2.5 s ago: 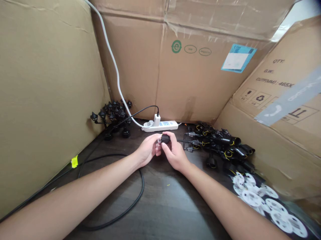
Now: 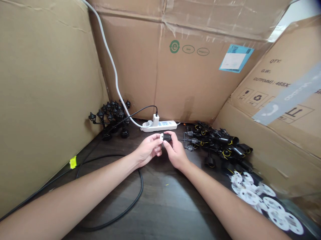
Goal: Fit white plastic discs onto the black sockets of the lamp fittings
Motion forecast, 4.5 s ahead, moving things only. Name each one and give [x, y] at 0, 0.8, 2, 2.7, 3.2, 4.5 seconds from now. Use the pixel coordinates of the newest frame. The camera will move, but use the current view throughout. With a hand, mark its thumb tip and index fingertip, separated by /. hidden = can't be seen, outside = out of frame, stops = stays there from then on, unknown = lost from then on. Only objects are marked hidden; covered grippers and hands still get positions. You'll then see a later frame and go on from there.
left hand: [167, 139]/[164, 139] [165, 136]/[161, 140] [165, 137]/[162, 139] [166, 137]/[161, 140] [166, 137]/[160, 140] [160, 132]/[156, 141]

